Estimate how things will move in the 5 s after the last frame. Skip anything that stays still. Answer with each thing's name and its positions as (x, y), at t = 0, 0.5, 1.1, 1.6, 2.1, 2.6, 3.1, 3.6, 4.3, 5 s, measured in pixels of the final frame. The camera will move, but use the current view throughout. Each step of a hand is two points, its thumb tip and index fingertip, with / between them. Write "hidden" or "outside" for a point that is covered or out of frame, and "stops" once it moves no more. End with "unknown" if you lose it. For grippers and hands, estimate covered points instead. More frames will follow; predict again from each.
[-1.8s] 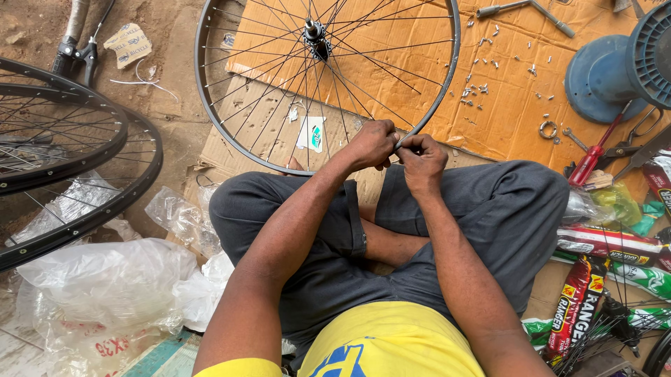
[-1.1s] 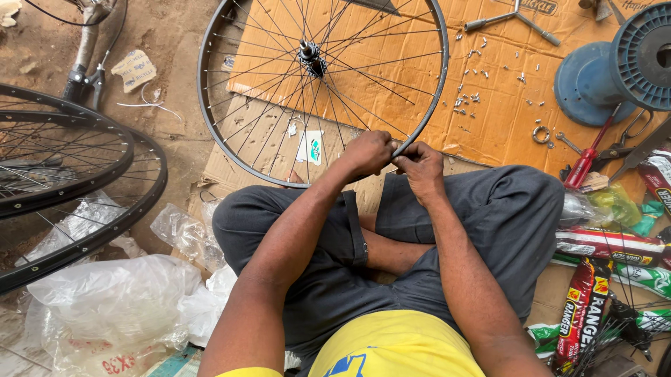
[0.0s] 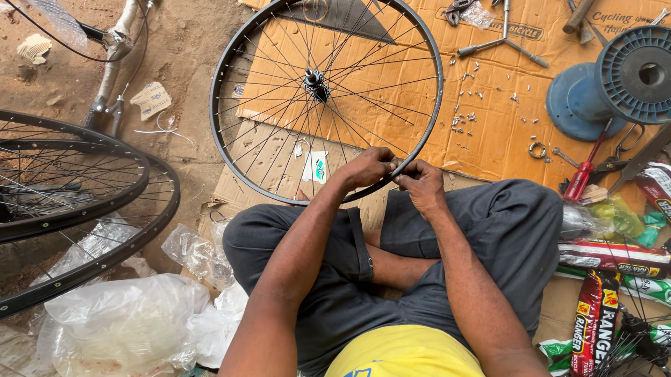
black spoked bicycle wheel: (324, 87) (326, 91) (328, 86) (317, 81) (320, 83) (317, 88) (332, 71) (329, 80) (329, 89) (337, 80)
left hand: (402, 164)/(397, 169) (398, 163)/(389, 171) (364, 173)/(351, 167) (332, 111)/(332, 121) (320, 109)/(323, 115) (340, 120)/(336, 117) (348, 173)/(340, 168) (377, 159)/(372, 160) (377, 165)/(368, 157) (395, 161)/(388, 160)
right hand: (399, 178)/(400, 174) (397, 179)/(398, 178) (425, 157)/(426, 153) (373, 63)/(364, 54) (332, 95)/(339, 93) (349, 165)/(351, 154) (486, 130)/(490, 124) (457, 125)/(460, 126) (474, 120)/(482, 123) (413, 176)/(411, 169)

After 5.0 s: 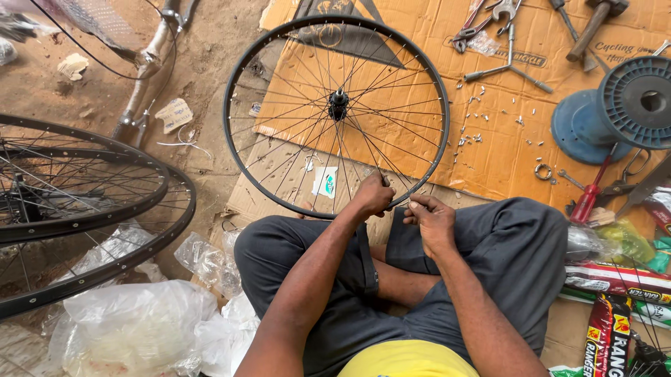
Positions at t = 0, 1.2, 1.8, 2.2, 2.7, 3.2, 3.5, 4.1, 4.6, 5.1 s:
left hand: (393, 189)/(386, 187) (401, 179)/(391, 179) (401, 186)/(395, 185) (403, 184)/(396, 190) (401, 177)/(389, 186) (401, 184)/(392, 189) (401, 185)/(393, 190) (403, 187)/(396, 190) (407, 181)/(394, 189) (409, 184)/(402, 188)
right hand: (411, 204)/(409, 197) (403, 200)/(404, 199) (402, 199)/(407, 195) (403, 198)/(405, 195) (401, 192)/(402, 190) (448, 183)/(447, 175) (449, 174)/(445, 171) (434, 174)/(433, 174) (446, 176)/(443, 174) (442, 174)/(440, 173)

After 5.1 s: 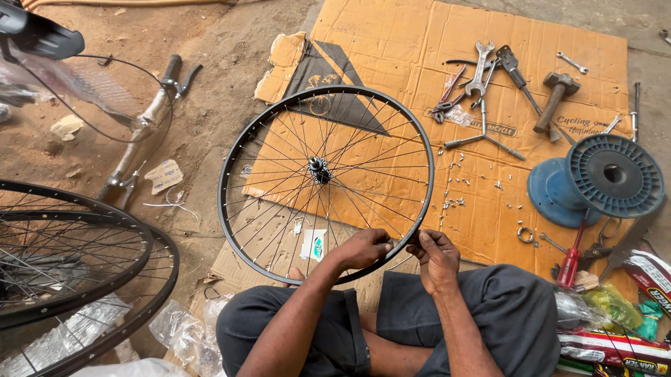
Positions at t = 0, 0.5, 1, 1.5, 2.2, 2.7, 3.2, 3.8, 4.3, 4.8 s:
left hand: (395, 245)/(389, 249) (381, 249)/(373, 238) (388, 243)/(379, 241) (386, 239)/(385, 245) (385, 238)/(384, 243) (385, 237)/(383, 244) (388, 237)/(385, 242) (392, 237)/(389, 241) stops
right hand: (425, 236)/(423, 235) (398, 252)/(396, 253) (385, 267)/(384, 267) (396, 251)/(397, 247) (390, 252)/(392, 250) (391, 247)/(396, 244) (388, 249)/(388, 245) stops

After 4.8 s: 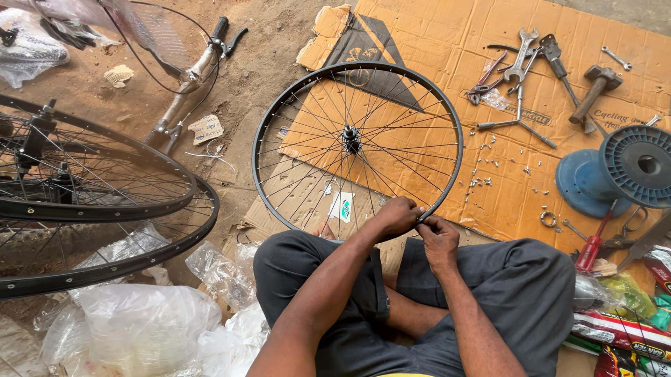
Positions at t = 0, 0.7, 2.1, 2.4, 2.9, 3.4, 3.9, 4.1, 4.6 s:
black spoked bicycle wheel: (355, 147) (354, 146) (355, 143) (355, 142) (353, 142) (287, 106) (85, 128) (20, 163) outside
left hand: (424, 210)/(416, 217) (424, 213)/(417, 219) (425, 212)/(417, 217) (425, 210)/(414, 219) (423, 207)/(412, 221) (391, 208)/(374, 196) (101, 115)/(128, 108) (32, 158)/outside (540, 288)/(536, 277)
right hand: (419, 224)/(420, 223) (417, 226)/(419, 224) (420, 225)/(421, 224) (420, 224)/(421, 223) (452, 185)/(446, 190) (375, 136)/(385, 130) (361, 211)/(360, 202) (424, 241)/(420, 232) (660, 368)/(656, 360)

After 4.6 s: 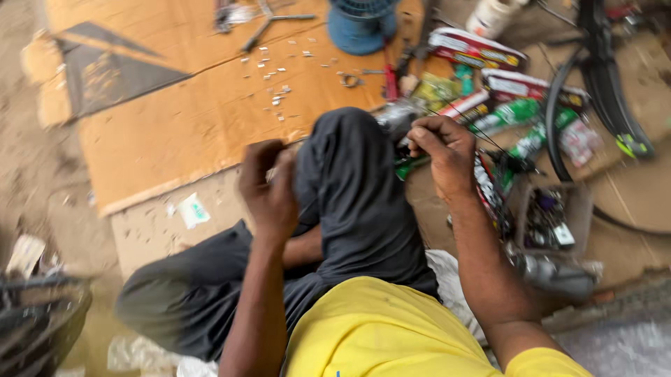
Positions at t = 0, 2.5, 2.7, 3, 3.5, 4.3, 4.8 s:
bare black bicycle rim: (634, 141) (130, 28) outside outside outside outside outside
left hand: (284, 156)/(280, 150) (165, 276)/(173, 263) (121, 305)/(134, 286) (78, 336)/(64, 296) outside (16, 267)/(36, 262) (21, 269)/(52, 256)
right hand: (420, 130)/(417, 127) (325, 61)/(327, 70) (213, 172)/(217, 163) (160, 321)/(155, 298) (206, 302)/(197, 286) (192, 295)/(198, 282) (218, 294)/(214, 279)

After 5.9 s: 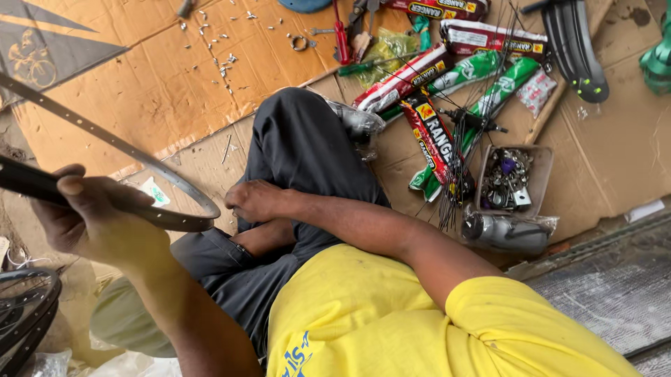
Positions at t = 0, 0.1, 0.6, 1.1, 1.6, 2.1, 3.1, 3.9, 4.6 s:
bare black bicycle rim: (68, 157) (78, 161) outside outside outside outside outside outside outside
left hand: (61, 184)/(79, 178) (61, 191)/(78, 185) (7, 228)/(63, 186) outside outside outside outside (22, 207)/(1, 212) outside
right hand: (235, 210)/(229, 205) (237, 212)/(231, 207) (237, 214)/(225, 198) (229, 235)/(222, 231) (197, 270)/(196, 258) (204, 284)/(209, 271) (208, 141)/(211, 139) (210, 150)/(213, 145) (216, 142)/(220, 138)

